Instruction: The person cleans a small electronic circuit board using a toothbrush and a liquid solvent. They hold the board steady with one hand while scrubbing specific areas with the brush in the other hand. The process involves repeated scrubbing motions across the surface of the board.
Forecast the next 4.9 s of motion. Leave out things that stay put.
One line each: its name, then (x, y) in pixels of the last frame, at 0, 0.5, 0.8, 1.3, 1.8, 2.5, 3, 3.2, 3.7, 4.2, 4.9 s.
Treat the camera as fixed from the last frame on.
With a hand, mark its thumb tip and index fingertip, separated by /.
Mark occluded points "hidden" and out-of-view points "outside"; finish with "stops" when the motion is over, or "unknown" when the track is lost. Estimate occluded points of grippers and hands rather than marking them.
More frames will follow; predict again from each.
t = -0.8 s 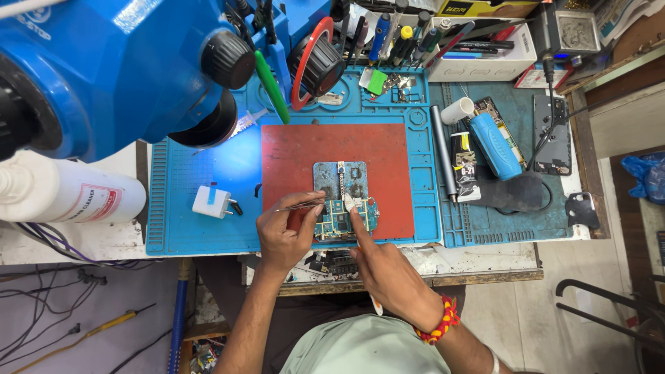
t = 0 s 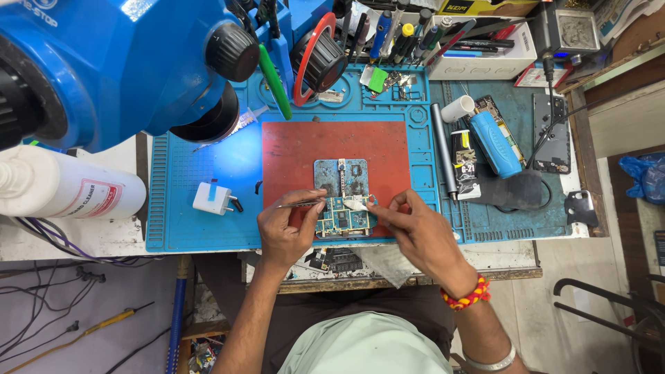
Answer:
white and orange toothbrush: (398, 216) (404, 208) (405, 205) (406, 201) (408, 207) (398, 208) (403, 207) (401, 206) (401, 202) stops
right hand: (394, 227)/(369, 206) (399, 221)/(372, 203) (398, 217)/(372, 200) (400, 213)/(372, 198) (409, 220)/(375, 203) (398, 227)/(368, 210) (399, 224)/(372, 208) (397, 223)/(370, 207) (398, 218)/(369, 205) (397, 213)/(373, 201) (383, 207)/(386, 202)

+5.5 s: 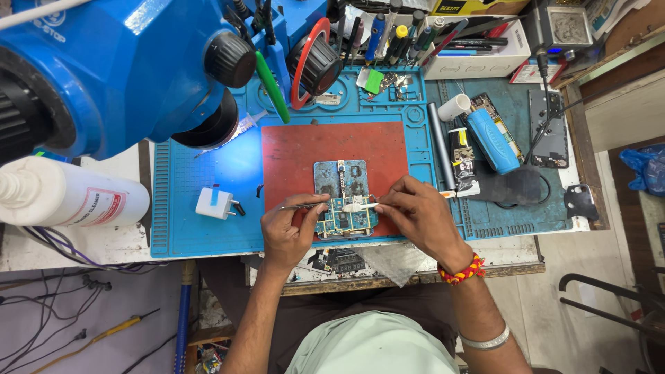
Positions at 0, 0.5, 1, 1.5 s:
white and orange toothbrush: (398, 201) (383, 208) (380, 210) (386, 208)
right hand: (377, 210)/(381, 203) (364, 221)/(375, 217) (359, 225)/(369, 218) (365, 222)/(375, 216)

